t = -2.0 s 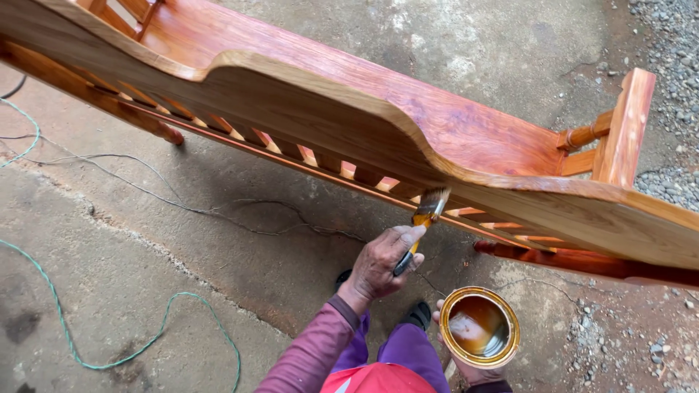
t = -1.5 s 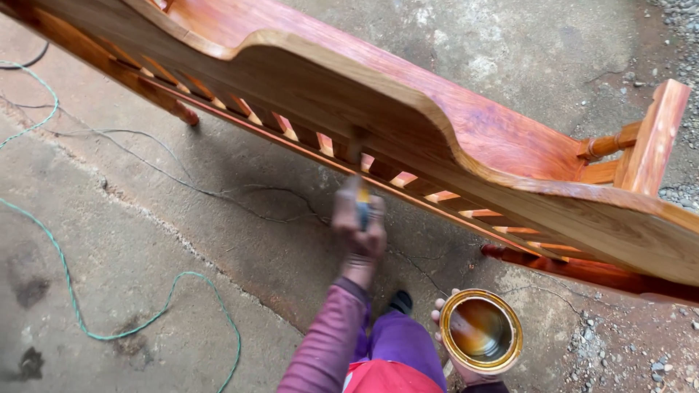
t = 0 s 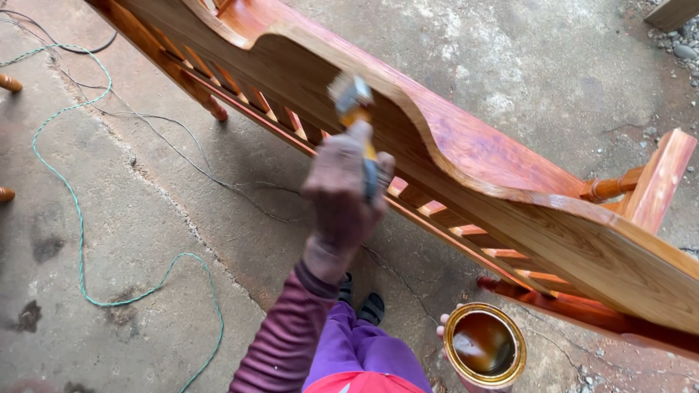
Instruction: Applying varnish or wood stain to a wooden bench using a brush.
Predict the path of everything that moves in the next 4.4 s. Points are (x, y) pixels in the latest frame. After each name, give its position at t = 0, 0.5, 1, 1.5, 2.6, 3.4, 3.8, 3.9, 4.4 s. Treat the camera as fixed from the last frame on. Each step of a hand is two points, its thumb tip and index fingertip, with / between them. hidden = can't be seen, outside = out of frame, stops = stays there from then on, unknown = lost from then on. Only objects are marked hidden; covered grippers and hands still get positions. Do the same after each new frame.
paintbrush with yellow and black handle: (358, 126) (338, 73) (452, 170) (444, 186) (456, 141) (459, 166) (460, 175) (463, 154) (473, 194)
left hand: (386, 152)/(362, 127) (363, 64)/(349, 57) (454, 159)/(445, 151) (443, 195)/(435, 171) (445, 150)/(444, 120) (479, 60)/(474, 60) (479, 198)/(464, 197) (486, 192)/(472, 188) (479, 217)/(473, 209)
right hand: (503, 334)/(464, 309) (517, 337)/(473, 305) (524, 340)/(476, 310) (519, 341)/(475, 320) (528, 339)/(482, 314) (526, 353)/(480, 311) (522, 346)/(477, 309) (521, 338)/(475, 307) (516, 332)/(473, 311)

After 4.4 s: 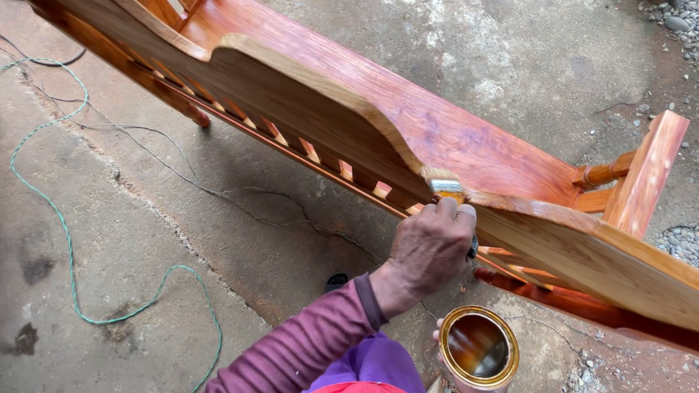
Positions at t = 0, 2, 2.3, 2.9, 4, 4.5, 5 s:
paintbrush with yellow and black handle: (452, 203) (265, 282) (199, 249) (306, 96) (183, 49) (223, 134) (278, 170)
open gold-rimmed varnish can: (478, 346) hidden (373, 317) (379, 298) (404, 285) (419, 276) (436, 266)
left hand: (459, 227)/(453, 219) (251, 277)/(263, 274) (197, 246)/(204, 247) (314, 79)/(303, 93) (173, 27)/(174, 45) (223, 148)/(215, 136) (271, 174)/(279, 161)

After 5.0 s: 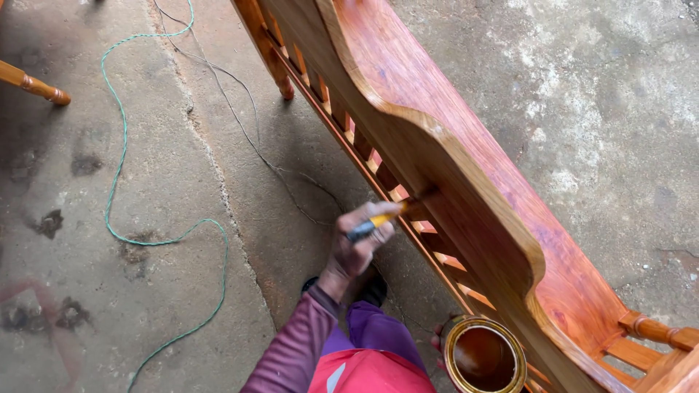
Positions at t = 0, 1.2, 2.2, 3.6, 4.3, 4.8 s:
paintbrush with yellow and black handle: (391, 214) (395, 218) (443, 235) (440, 171) (380, 118) (382, 102)
open gold-rimmed varnish can: (483, 357) (475, 357) (466, 351) (468, 358) (457, 348) (394, 321)
left hand: (385, 217)/(393, 203) (385, 229)/(386, 209) (441, 255)/(442, 222) (453, 184)/(448, 168) (374, 119)/(383, 112) (358, 102)/(371, 92)
right hand: (496, 372)/(452, 359) (488, 321)/(446, 315) (480, 318)/(437, 312) (485, 328)/(444, 317) (487, 331)/(438, 307) (433, 312)/(384, 277)

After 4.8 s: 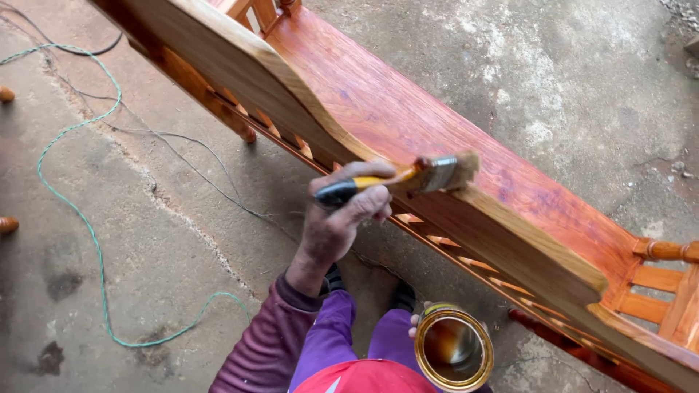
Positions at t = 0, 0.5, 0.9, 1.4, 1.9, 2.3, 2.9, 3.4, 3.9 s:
paintbrush with yellow and black handle: (399, 180) (361, 178) (375, 165) (381, 163) (372, 173) (373, 157) (374, 170) (357, 161) (397, 161)
open gold-rimmed varnish can: (454, 348) (431, 350) (428, 353) stops
left hand: (374, 188)/(382, 172) (359, 190)/(365, 167) (352, 177)/(371, 162) (372, 167)/(387, 163) (347, 184)/(367, 169) (357, 154)/(371, 150) (357, 145)/(366, 154) (341, 137)/(345, 146) (406, 161)/(399, 173)
right hand: (486, 325)/(427, 307) (468, 332)/(411, 306) (467, 336)/(410, 307) (467, 337)/(410, 310) (466, 337)/(410, 310) (466, 332)/(409, 307) (465, 337)/(410, 311) (467, 337)/(411, 311) (462, 338)/(421, 319)

